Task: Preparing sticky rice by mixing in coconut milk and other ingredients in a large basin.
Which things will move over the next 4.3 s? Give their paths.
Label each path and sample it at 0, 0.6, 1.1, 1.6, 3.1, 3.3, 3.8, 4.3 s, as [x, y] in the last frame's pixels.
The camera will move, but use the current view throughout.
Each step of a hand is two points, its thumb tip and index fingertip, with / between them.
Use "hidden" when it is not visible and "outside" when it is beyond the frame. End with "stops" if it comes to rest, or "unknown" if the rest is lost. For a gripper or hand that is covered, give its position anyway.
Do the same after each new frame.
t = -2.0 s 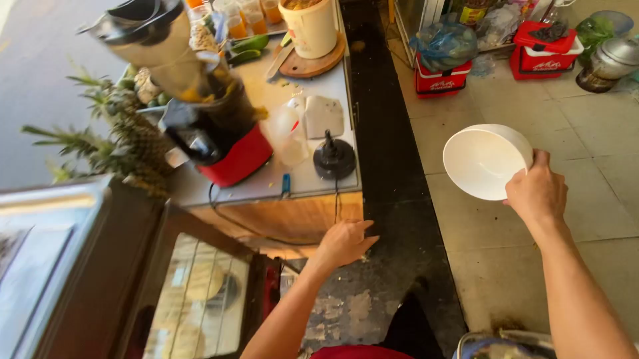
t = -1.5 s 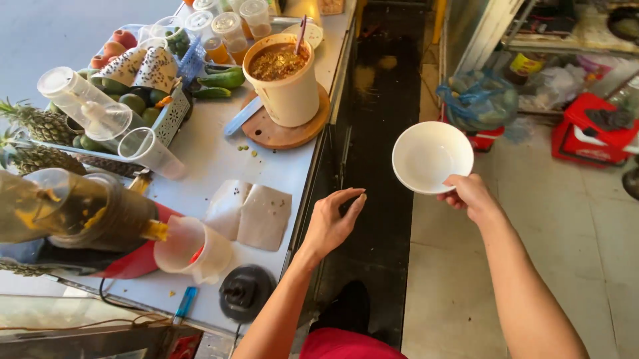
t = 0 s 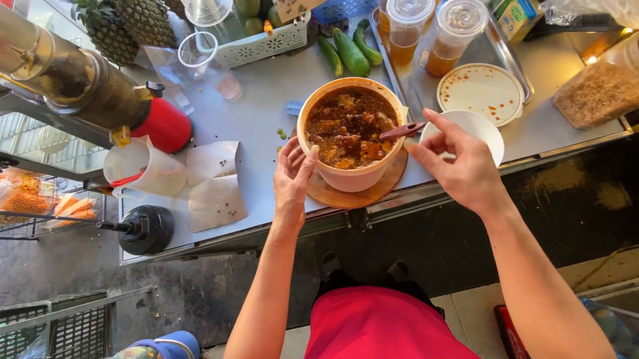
metal ladle with dark red handle: [399, 132] [368, 109] [390, 119] [377, 113] [386, 117] [376, 116] [387, 114] [369, 107]
left hand: [312, 151]/[301, 133] [309, 152]/[304, 149] [309, 150]/[305, 147] [311, 150]/[306, 147] [314, 152]/[307, 161] [313, 151]/[309, 159] [322, 144]/[316, 159] [313, 133]/[312, 155]
right hand: [414, 153]/[425, 113] [340, 117]/[351, 110] [362, 121]/[369, 116] [372, 108]/[374, 105] [374, 119]/[377, 115] [366, 125]/[365, 114] [374, 115]/[376, 114] [368, 113]/[364, 104]

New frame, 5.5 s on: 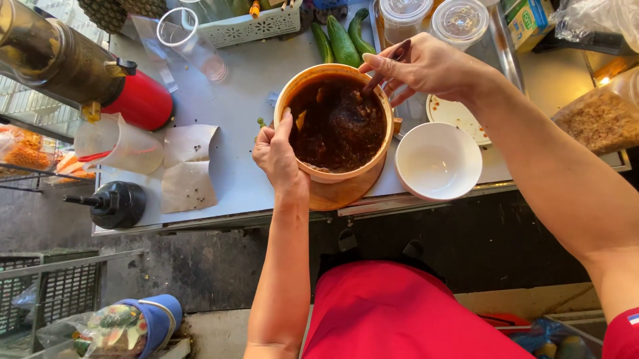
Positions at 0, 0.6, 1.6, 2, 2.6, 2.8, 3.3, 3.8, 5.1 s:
plastic sauce tub: [333, 123] [376, 118] [391, 124] [392, 125] [390, 127] [391, 126] [397, 127] stops
metal ladle with dark red handle: [381, 73] [437, 73] [462, 85] [461, 85] [458, 87] [454, 91] [480, 93] [507, 104] [548, 107]
left hand: [282, 112]/[276, 141] [321, 104]/[313, 136] [345, 115]/[332, 140] [346, 116]/[331, 141] [345, 118]/[332, 142] [347, 119]/[332, 144] [352, 118]/[337, 145] [354, 119]/[338, 145] [355, 123]/[340, 150]
right hand: [370, 60]/[364, 75] [434, 53]/[417, 69] [453, 80]/[435, 88] [455, 82]/[440, 90] [452, 83]/[436, 92] [453, 85]/[438, 93] [478, 109]/[461, 98] [518, 115]/[500, 104] [619, 96]/[614, 99]

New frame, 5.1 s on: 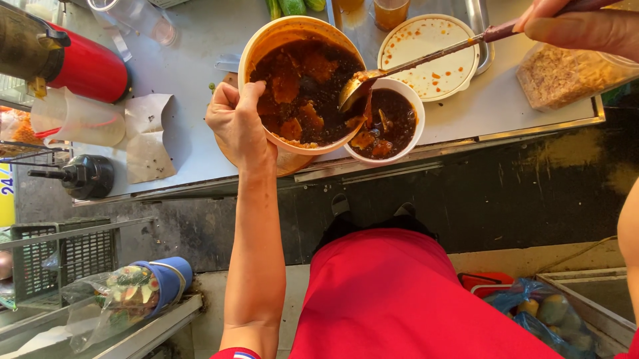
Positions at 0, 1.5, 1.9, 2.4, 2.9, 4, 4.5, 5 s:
plastic sauce tub: [305, 86] [310, 88] [310, 88] [309, 89] [309, 88] [314, 91] [299, 95] [277, 102]
metal ladle with dark red handle: [454, 50] [418, 43] [431, 46] [468, 54] [434, 81] [445, 51] [422, 49] [274, 92]
left hand: [255, 82]/[239, 112] [262, 84]/[247, 111] [262, 87]/[246, 114] [260, 87]/[244, 115] [261, 87]/[246, 113] [265, 87]/[250, 112] [248, 97]/[235, 119] [226, 110]/[210, 125]
right hand: [525, 31]/[522, 35] [475, 37]/[463, 33] [477, 39]/[467, 34] [534, 29]/[524, 29] [474, 85]/[458, 78] [517, 35]/[500, 35] [467, 40]/[458, 30] [273, 81]/[270, 70]

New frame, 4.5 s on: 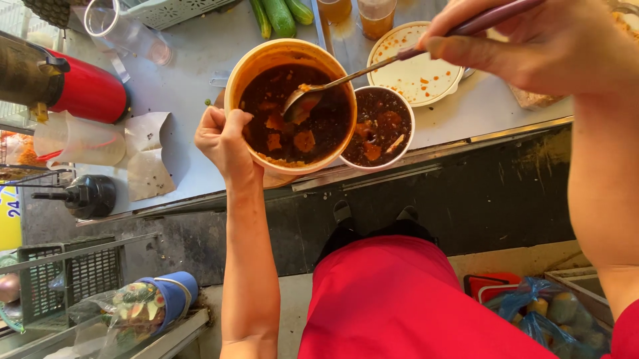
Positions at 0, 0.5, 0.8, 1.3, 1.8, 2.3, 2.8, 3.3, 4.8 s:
white bowl: [377, 128] [377, 128] [377, 128] [377, 128] [377, 128] [377, 128] [377, 128] [377, 128] [453, 158]
plastic sauce tub: [291, 106] [274, 113] [271, 108] [285, 103] [290, 98] [287, 81] [252, 111] [258, 124] [258, 124]
metal ladle with dark red handle: [399, 58] [274, 103] [254, 68] stops
left hand: [241, 111]/[229, 132] [221, 124]/[206, 139] [215, 125]/[205, 137] [225, 119]/[216, 136] [229, 124]/[219, 145] [221, 113]/[217, 140] [195, 138]/[189, 152] [164, 160]/[197, 174] [392, 141]/[411, 133]
right hand: [440, 47]/[431, 38] [261, 95]/[258, 84] [284, 39]/[279, 15] [303, 51]/[318, 84] [308, 69]/[332, 100] [314, 83]/[332, 108] [250, 182]/[255, 144] [428, 137]/[424, 135] [529, 157]/[476, 156]

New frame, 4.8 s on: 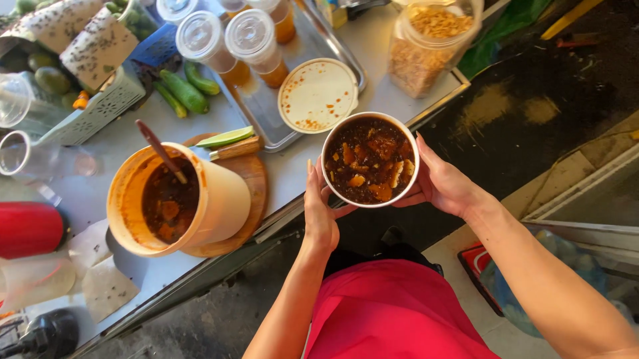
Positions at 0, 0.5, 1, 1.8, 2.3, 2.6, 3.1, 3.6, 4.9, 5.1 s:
white bowl: [370, 161] [530, 121] [600, 16] outside outside outside outside outside outside outside
left hand: [307, 168]/[326, 153] [473, 106]/[482, 100] outside outside outside outside [441, 0]/outside outside outside outside
right hand: [420, 137]/[386, 152] [602, 103]/[539, 118] outside/[611, 13] outside outside outside outside outside outside outside

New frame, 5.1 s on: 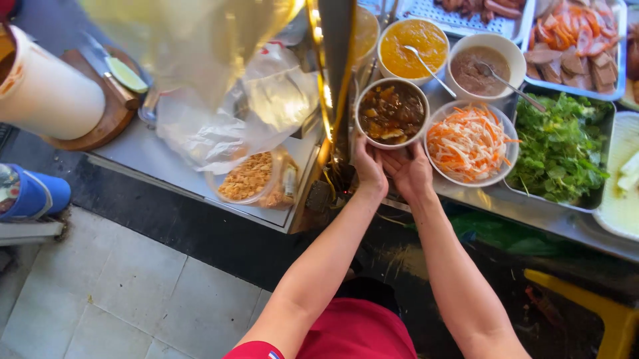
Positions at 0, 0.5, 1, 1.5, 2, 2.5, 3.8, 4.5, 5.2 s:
white bowl: [391, 114] [340, 144] hidden hidden hidden hidden hidden hidden hidden
plastic sauce tub: [48, 88] [48, 88] [48, 88] [27, 76] [27, 76] outside outside outside outside
metal ladle with dark red handle: hidden [12, 34] [12, 34] [12, 34] [12, 34] [12, 34] [12, 34] outside outside
left hand: [364, 136]/[367, 125] [235, 263]/[271, 248] outside outside outside outside outside outside outside
right hand: [419, 137]/[402, 131] [377, 196]/[370, 183] [24, 205]/[38, 190] outside outside outside outside outside outside

